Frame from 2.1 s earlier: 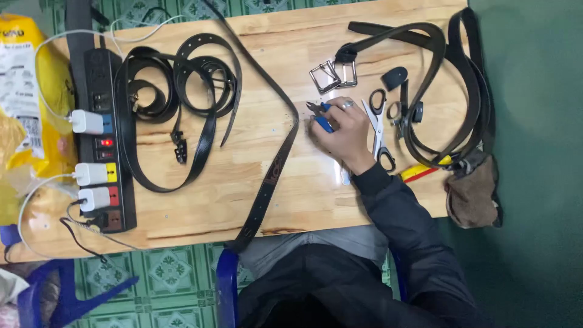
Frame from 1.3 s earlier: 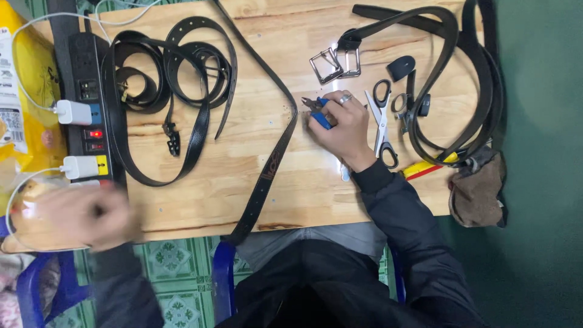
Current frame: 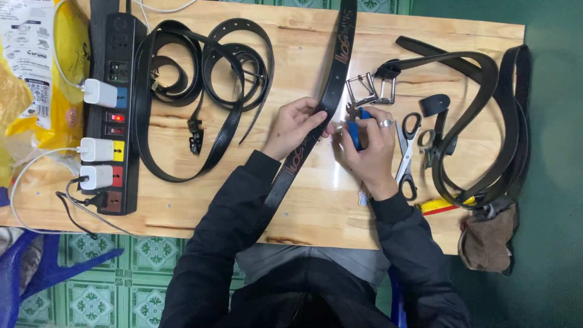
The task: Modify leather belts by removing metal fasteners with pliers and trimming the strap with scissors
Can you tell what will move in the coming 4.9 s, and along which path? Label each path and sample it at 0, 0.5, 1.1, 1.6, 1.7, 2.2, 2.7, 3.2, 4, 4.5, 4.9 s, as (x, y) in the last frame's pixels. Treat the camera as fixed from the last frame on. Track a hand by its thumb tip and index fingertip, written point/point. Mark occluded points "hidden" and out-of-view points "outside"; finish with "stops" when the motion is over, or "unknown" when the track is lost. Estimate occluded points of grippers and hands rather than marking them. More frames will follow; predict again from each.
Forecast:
black leather belt with red lettering: (328, 105) (330, 110) (332, 110) (335, 112) (336, 111) (321, 109) (302, 111) (324, 113) (337, 127) (338, 126) (334, 120)
blue-handled cutting pliers: (354, 122) (349, 127) (344, 131) (345, 133) (346, 133) (349, 131) stops
left hand: (326, 114)/(327, 107) (326, 121)/(325, 114) (327, 121)/(328, 112) (329, 120)/(331, 112) (330, 120)/(334, 114) (321, 111)/(323, 100) (309, 108)/(305, 94) (321, 124)/(331, 109) (336, 133)/(334, 111) (340, 132)/(344, 120) (335, 121)/(335, 116)
right hand: (344, 126)/(358, 127) (339, 130)/(351, 132) (340, 134)/(348, 139) (342, 137)/(352, 140) (343, 137)/(352, 142) (341, 133)/(354, 141) (342, 131)/(354, 140) (343, 130)/(355, 140) (331, 135)/(351, 141) (339, 135)/(356, 143) (345, 131)/(359, 140)

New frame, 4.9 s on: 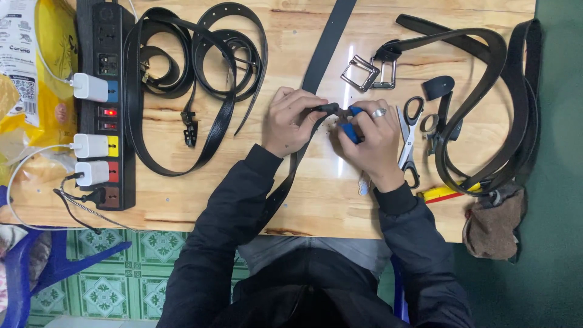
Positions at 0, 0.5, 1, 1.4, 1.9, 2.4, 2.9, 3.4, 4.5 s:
right hand: (341, 119)/(356, 128) (348, 119)/(357, 126) (349, 119)/(358, 127) (348, 120)/(358, 128) (344, 123)/(356, 129) (340, 125)/(355, 133) (339, 125)/(355, 143) (347, 120)/(355, 136) (346, 127)/(354, 138)

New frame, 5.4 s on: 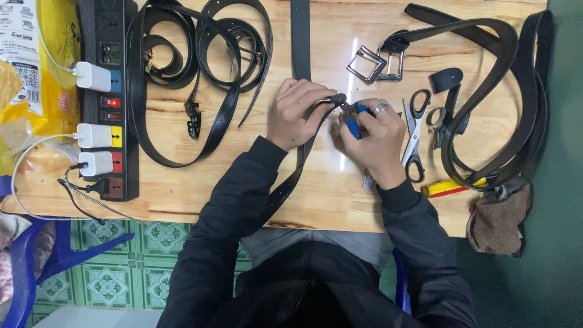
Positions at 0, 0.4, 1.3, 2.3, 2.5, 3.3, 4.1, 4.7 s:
black leather belt with red lettering: (336, 99) (337, 99) (338, 98) (339, 99) (338, 97) (332, 101) (314, 100) (317, 91)
blue-handled cutting pliers: (352, 117) (352, 116) (367, 112) (354, 117) (365, 113) (358, 111) (355, 106) (348, 107)
left hand: (336, 100)/(339, 93) (337, 100)/(339, 91) (334, 99)/(339, 90) (337, 100)/(340, 94) (335, 100)/(338, 90) (330, 94)/(330, 80) (311, 86)/(298, 74) (313, 83)/(311, 61)
right hand: (345, 116)/(361, 134) (345, 115)/(356, 125) (357, 107)/(366, 132) (351, 116)/(362, 130) (358, 116)/(369, 131) (339, 117)/(337, 127) (345, 113)/(356, 114) (342, 116)/(356, 117)

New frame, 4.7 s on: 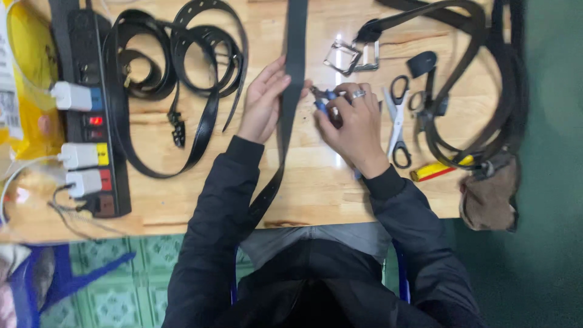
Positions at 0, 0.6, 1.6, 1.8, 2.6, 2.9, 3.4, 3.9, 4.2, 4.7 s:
black leather belt with red lettering: (293, 89) (287, 100) (283, 102) (286, 102) (294, 98) (296, 95) (299, 92) (299, 92) (298, 93) (303, 92)
blue-handled cutting pliers: (324, 101) (316, 123) stops
left hand: (288, 82)/(284, 62) (283, 87)/(290, 73) (288, 88)/(290, 74) (293, 98)/(281, 67) (290, 89)/(287, 72) (293, 91)/(290, 73) (298, 98)/(295, 69) stops
right hand: (319, 110)/(332, 110) (406, 141)/(403, 141) (359, 115)/(359, 115) (362, 114)/(354, 117) (338, 102)/(332, 103) (317, 103)/(306, 100) (305, 101)/(308, 98) (308, 100)/(312, 91) (305, 104)/(308, 91) (310, 100)/(307, 90)

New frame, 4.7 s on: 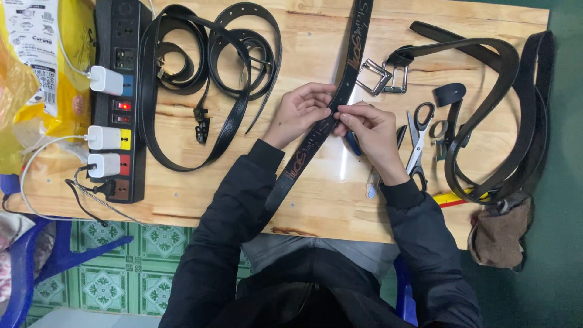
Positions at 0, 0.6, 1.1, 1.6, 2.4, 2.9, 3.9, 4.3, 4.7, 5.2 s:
black leather belt with red lettering: (336, 107) (338, 110) (337, 112) (337, 112) (336, 114) (336, 117) (333, 114) (324, 127) stops
left hand: (331, 113)/(333, 86) (333, 116)/(335, 89) (332, 122)/(334, 88) (332, 122)/(332, 88) (332, 124)/(333, 92) (330, 122)/(332, 94) (327, 118)/(325, 88) (322, 130)/(320, 101) (324, 131)/(322, 102) (325, 132)/(324, 105)
right hand: (341, 115)/(341, 105) (339, 120)/(338, 112) (337, 122)/(336, 115) (336, 117)/(336, 115) (336, 118)/(336, 118) (339, 117)/(346, 112) (334, 119)/(339, 118) (329, 120)/(337, 124) (329, 120)/(337, 125) (331, 124)/(337, 126)

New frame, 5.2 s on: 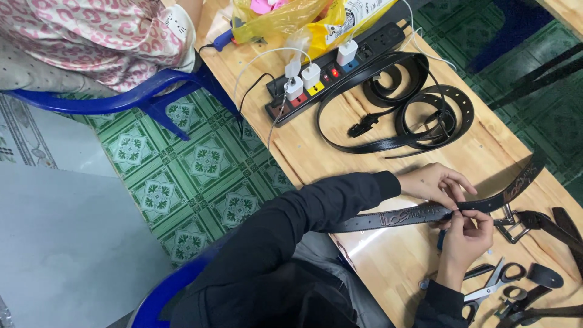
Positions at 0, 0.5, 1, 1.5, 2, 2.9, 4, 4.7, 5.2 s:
black leather belt with red lettering: (457, 209) (456, 206) (465, 204) (474, 207) (474, 207) (476, 206) (477, 205) (470, 204) (469, 210)
left hand: (455, 211)/(475, 194) (455, 208)/(473, 194) (462, 208)/(477, 189) (473, 205)/(485, 191) (470, 208)/(482, 191) (475, 205)/(483, 199) (468, 208)/(481, 194) (457, 207)/(473, 196) (462, 215)/(478, 200)
right hand: (459, 210)/(466, 215) (459, 210)/(465, 212) (462, 211)/(472, 214) (471, 211)/(488, 219) (479, 213)/(499, 223) (468, 212)/(475, 211) (476, 207)/(486, 207) (469, 207)/(476, 208) (471, 215)/(478, 215)

